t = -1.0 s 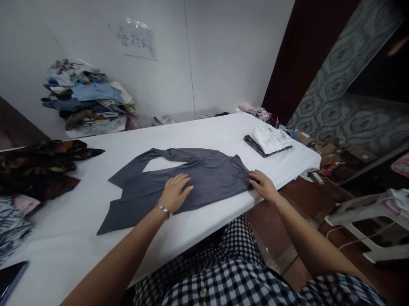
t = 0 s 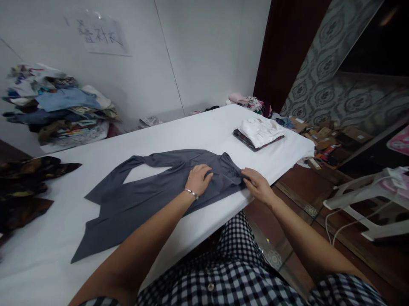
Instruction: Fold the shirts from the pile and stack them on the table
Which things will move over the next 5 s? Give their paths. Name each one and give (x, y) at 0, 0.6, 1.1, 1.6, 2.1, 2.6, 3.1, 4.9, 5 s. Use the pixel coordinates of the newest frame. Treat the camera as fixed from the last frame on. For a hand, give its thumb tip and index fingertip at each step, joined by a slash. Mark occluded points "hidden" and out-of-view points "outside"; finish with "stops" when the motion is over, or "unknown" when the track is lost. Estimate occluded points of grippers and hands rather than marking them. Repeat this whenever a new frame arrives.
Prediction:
grey long-sleeved shirt: (171, 185) (153, 203) (153, 203) (169, 197) (167, 195) (136, 207) (106, 219) (146, 215) (118, 234)
left hand: (211, 174)/(212, 170) (209, 194)/(207, 181) (168, 220)/(165, 204) (98, 196)/(95, 193) (74, 160)/(76, 157) (52, 119)/(69, 123) (108, 131)/(123, 129) (133, 197)/(135, 201) (129, 190)/(136, 192)
right hand: (245, 180)/(238, 173) (229, 197)/(224, 184) (211, 193)/(210, 180) (214, 193)/(213, 180) (213, 194)/(212, 180) (208, 189)/(207, 175) (121, 131)/(118, 130) (218, 91)/(222, 90) (158, 92)/(160, 94)

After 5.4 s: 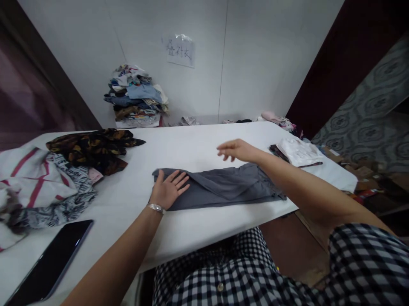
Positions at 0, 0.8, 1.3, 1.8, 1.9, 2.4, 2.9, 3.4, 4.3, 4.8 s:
grey long-sleeved shirt: (219, 186) (224, 183) (222, 186) (220, 185) (220, 188) (217, 187) (216, 188) (216, 188) (236, 185) (244, 184)
left hand: (163, 169)/(182, 171) (185, 177)/(189, 175) (189, 171)/(184, 168) (168, 174)/(166, 173) (165, 179)/(163, 179) (160, 183)/(159, 182) unknown
right hand: (219, 154)/(216, 151) (251, 168)/(251, 169) (249, 170)/(247, 167) (253, 171)/(251, 164) (252, 171)/(250, 164) unknown

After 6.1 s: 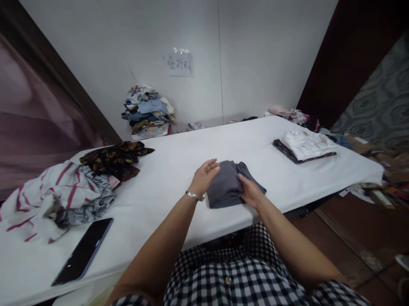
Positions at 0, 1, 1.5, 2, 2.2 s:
grey long-sleeved shirt: (230, 184) (234, 183) (232, 186) (232, 190) (230, 192)
left hand: (217, 169)/(215, 162) (221, 181)/(210, 178) (221, 183)/(210, 177) (218, 188)/(220, 185) (216, 185)/(217, 179)
right hand: (238, 174)/(228, 173) (249, 179)/(252, 168) (245, 184)/(248, 175) (249, 181)/(244, 187) (250, 183)/(241, 191)

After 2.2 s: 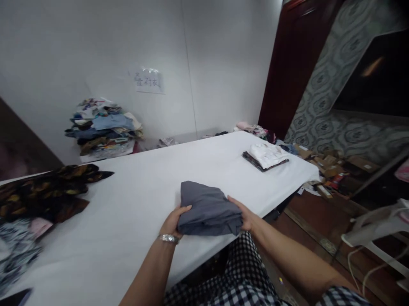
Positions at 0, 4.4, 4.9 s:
grey long-sleeved shirt: (208, 211) hidden (271, 155)
left hand: (193, 206)/(194, 199) outside (173, 195)/(168, 194)

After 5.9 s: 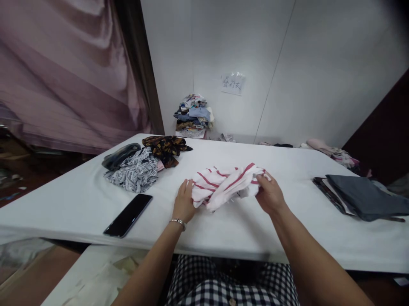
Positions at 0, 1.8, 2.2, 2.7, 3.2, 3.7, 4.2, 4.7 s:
white shirt with red stripes: (227, 185) (232, 182) (231, 182) (231, 180) (237, 184) (230, 180) (240, 181) (252, 181)
left hand: (199, 199)/(195, 182) (196, 177)/(193, 176) (206, 179)/(203, 176) (220, 195)/(219, 188) (213, 195)/(213, 194) (199, 170)/(197, 169) unknown

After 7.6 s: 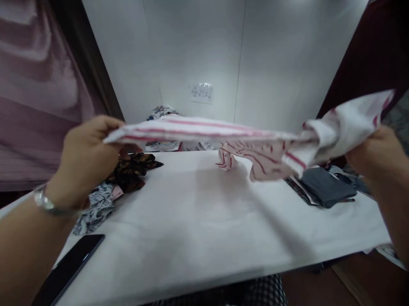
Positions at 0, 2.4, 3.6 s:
white shirt with red stripes: (249, 143) (217, 204) (214, 200)
left hand: (129, 138)/(132, 132) (164, 224)/(161, 216) (194, 213)/(194, 212)
right hand: (325, 146)/(325, 143) (300, 213)/(305, 220) (267, 181)/(267, 179)

